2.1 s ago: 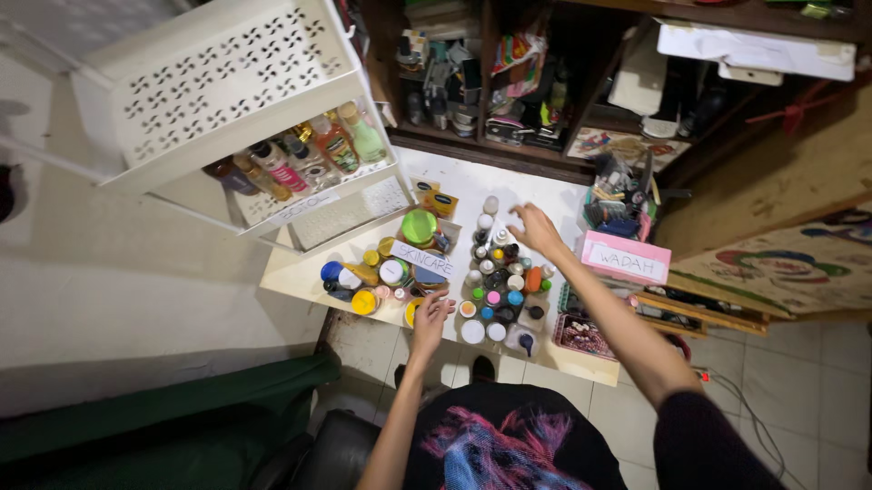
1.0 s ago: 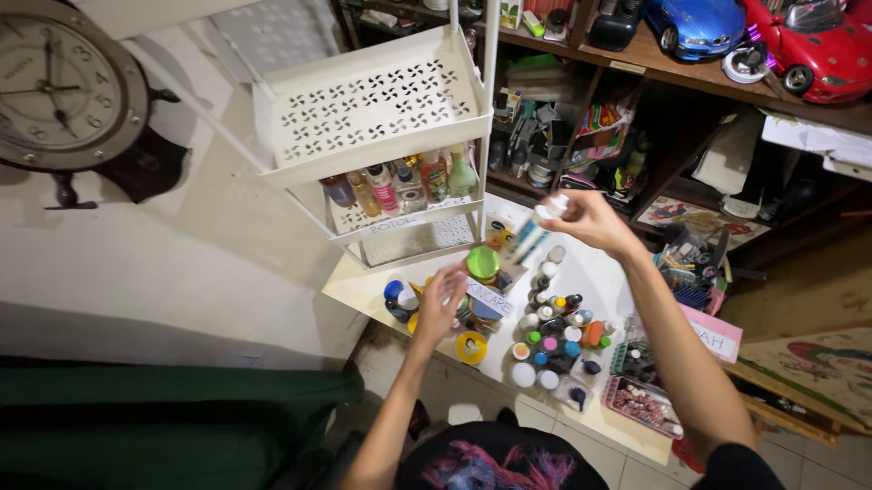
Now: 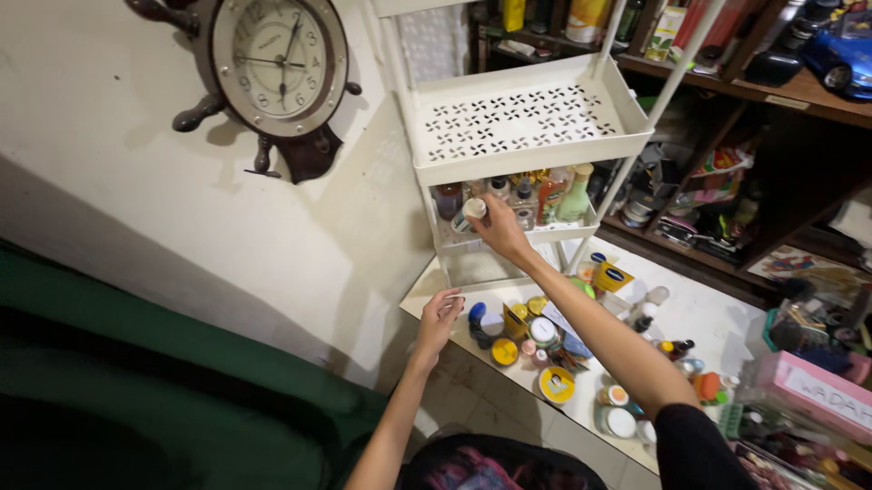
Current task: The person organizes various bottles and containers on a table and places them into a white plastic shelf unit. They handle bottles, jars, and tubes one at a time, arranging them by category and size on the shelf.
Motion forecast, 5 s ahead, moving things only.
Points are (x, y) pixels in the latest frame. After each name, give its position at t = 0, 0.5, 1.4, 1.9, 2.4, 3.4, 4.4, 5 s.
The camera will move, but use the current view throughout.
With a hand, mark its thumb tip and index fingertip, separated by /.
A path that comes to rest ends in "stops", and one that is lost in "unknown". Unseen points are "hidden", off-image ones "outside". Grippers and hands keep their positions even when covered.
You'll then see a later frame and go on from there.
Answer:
red bottle with black cap: (679, 350) (679, 350) (679, 350) (679, 350) (677, 363) (662, 292) (568, 216) (473, 226)
left hand: (461, 300)/(461, 291) (439, 295)/(441, 286) (507, 320)/(524, 314) (613, 376)/(616, 369) (639, 389)/(637, 380) (689, 325)/(680, 299) (505, 287)/(501, 275) (430, 254)/(410, 232)
right hand: (470, 218)/(477, 203) (448, 207)/(446, 188) (558, 346)/(570, 325) (779, 397)/(789, 386) (704, 372)/(703, 348) (722, 273)/(721, 281) (567, 211)/(580, 201) (465, 224)/(476, 198)

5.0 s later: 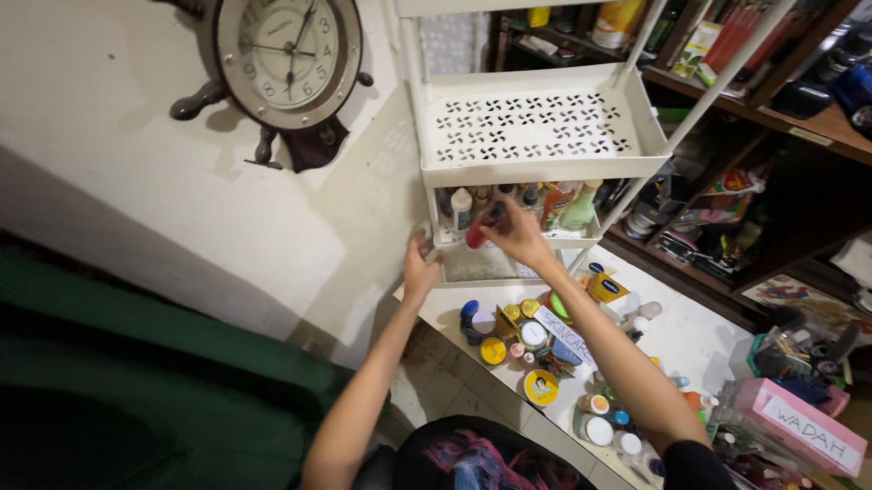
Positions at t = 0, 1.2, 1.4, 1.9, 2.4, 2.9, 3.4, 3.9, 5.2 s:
red bottle with black cap: (484, 227) (442, 211) (447, 217) stops
left hand: (442, 254)/(423, 231) (439, 225)/(434, 212) (447, 231)/(412, 217) (537, 245)/(531, 239) (542, 243)/(547, 230) (554, 229)/(555, 217) (561, 231)/(563, 227) (570, 232)/(566, 222) (617, 352)/(615, 343)
right hand: (484, 229)/(497, 204) (438, 219)/(436, 191) (469, 227)/(474, 216) (553, 231)/(583, 195) (576, 201)/(584, 175) (586, 190)/(597, 180) (596, 186)/(595, 175) (597, 184)/(596, 169) (760, 410)/(774, 402)

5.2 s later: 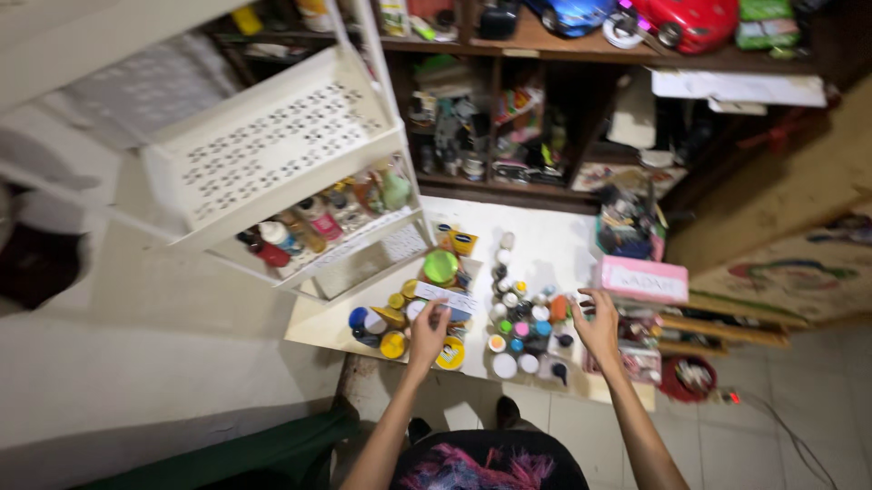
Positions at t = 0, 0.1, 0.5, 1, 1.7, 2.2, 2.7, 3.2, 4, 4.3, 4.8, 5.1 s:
orange lotion bottle: (559, 309) (559, 309) (559, 309) (562, 313) (475, 263) (399, 260) (372, 198) (393, 181) stops
left hand: (449, 311)/(447, 303) (458, 327)/(458, 317) (479, 340)/(475, 330) (489, 340)/(487, 331) (450, 283)/(483, 282) (398, 290)/(388, 267) (373, 211)/(360, 195) (393, 198)/(385, 199) (461, 273)/(457, 270) (495, 324)/(492, 316) (491, 329)/(487, 320) (467, 329)/(462, 321)
right hand: (572, 303)/(580, 291) (582, 308)/(588, 296) (581, 313)/(567, 293) (575, 307)/(561, 304) (491, 238)/(479, 229) (390, 258)/(375, 226) (427, 215)/(427, 199) (511, 255)/(510, 241) (580, 277)/(582, 269) (572, 305)/(571, 293) (521, 294)/(516, 279) (526, 271)/(521, 265)

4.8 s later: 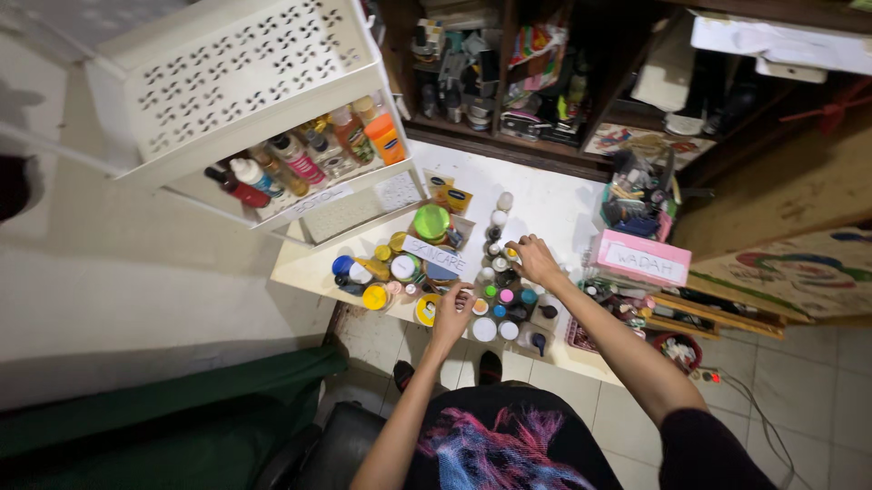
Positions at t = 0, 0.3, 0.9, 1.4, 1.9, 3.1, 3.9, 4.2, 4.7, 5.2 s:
green bottle with yellow cap: (511, 255) (513, 240) (433, 220) (343, 147) (358, 144) (356, 151) stops
black spray bottle: (493, 234) (493, 234) (493, 234) (493, 234) (493, 234) (493, 234) (486, 231) (496, 235) (464, 206) (375, 172)
left hand: (475, 298)/(472, 288) (449, 296)/(446, 287) (415, 235)/(414, 216) (303, 240)/(295, 223) (298, 245)/(293, 229) (451, 298)/(450, 283) (445, 325)/(438, 312) (438, 321)/(432, 309) (442, 240)/(432, 214) (346, 224)/(326, 205)
right hand: (512, 264)/(510, 248) (521, 241)/(518, 234) (417, 203)/(406, 185) (333, 155)/(304, 142) (346, 142)/(340, 133) (568, 278)/(572, 269) (498, 240)/(482, 233) (500, 232)/(495, 231) (475, 177)/(476, 183) (361, 157)/(364, 157)

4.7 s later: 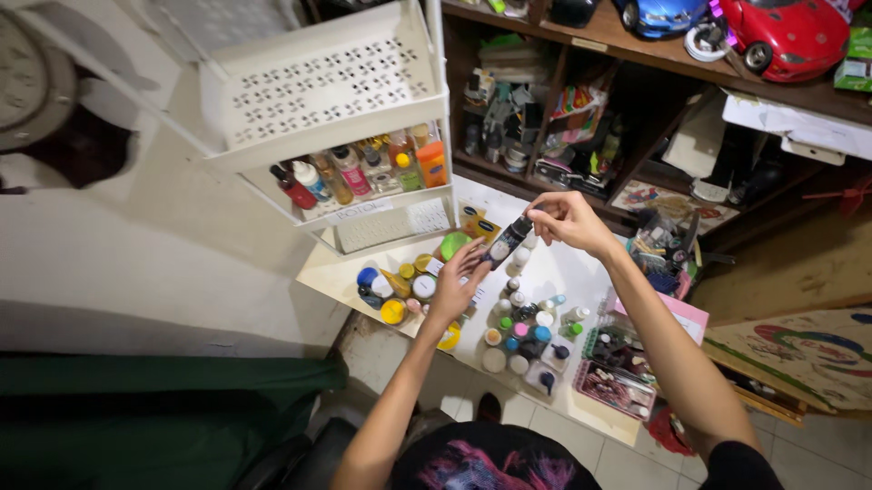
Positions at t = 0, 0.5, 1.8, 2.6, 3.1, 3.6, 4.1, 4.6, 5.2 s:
black spray bottle: (507, 242) (422, 198) (399, 185) stops
clear blue bottle with blue cap: (541, 335) (541, 335) (541, 335) (541, 335) (541, 335) (541, 335) (545, 341) (559, 325) (465, 244)
left hand: (489, 266)/(482, 242) (402, 238)/(386, 218) (407, 255)/(400, 228) (500, 373)/(497, 350) (513, 356)/(508, 338) (510, 353)/(511, 334) (482, 355)/(480, 339) (476, 338)/(475, 323) (431, 270)/(435, 251)
right hand: (529, 215)/(528, 220) (432, 180)/(434, 181) (444, 214)/(444, 206) (571, 351)/(571, 344) (582, 371)/(583, 364) (535, 396)/(527, 372) (548, 349)/(548, 330) (562, 333)/(562, 314) (476, 229)/(475, 211)

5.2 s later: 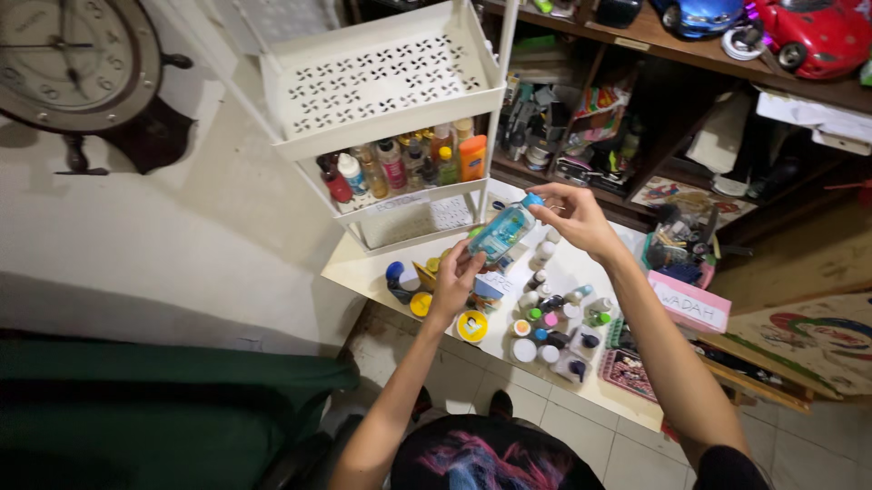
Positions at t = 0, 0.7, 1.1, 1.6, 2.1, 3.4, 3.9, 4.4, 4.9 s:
clear blue bottle with blue cap: (503, 231) (396, 170) (395, 173) (404, 177) (404, 177) (404, 177) (404, 177) (404, 177) hidden
clear bottle with white cap: (598, 308) (598, 308) (598, 308) (598, 308) (598, 308) (607, 318) (566, 254) (407, 184) (381, 167)
left hand: (483, 253)/(482, 236) (394, 219)/(380, 194) (390, 221)/(377, 193) (393, 213)/(376, 186) (466, 291)/(462, 272) (509, 333)/(511, 319) (446, 299)/(450, 282) (361, 233)/(351, 205) (369, 225)/(355, 193)
right hand: (530, 210)/(526, 194) (396, 172)/(389, 151) (397, 174)/(388, 166) (432, 183)/(428, 166) (600, 292)/(603, 285) (614, 311)/(620, 302) (592, 244)/(597, 238) (398, 178)/(409, 161) (363, 157)/(369, 140)

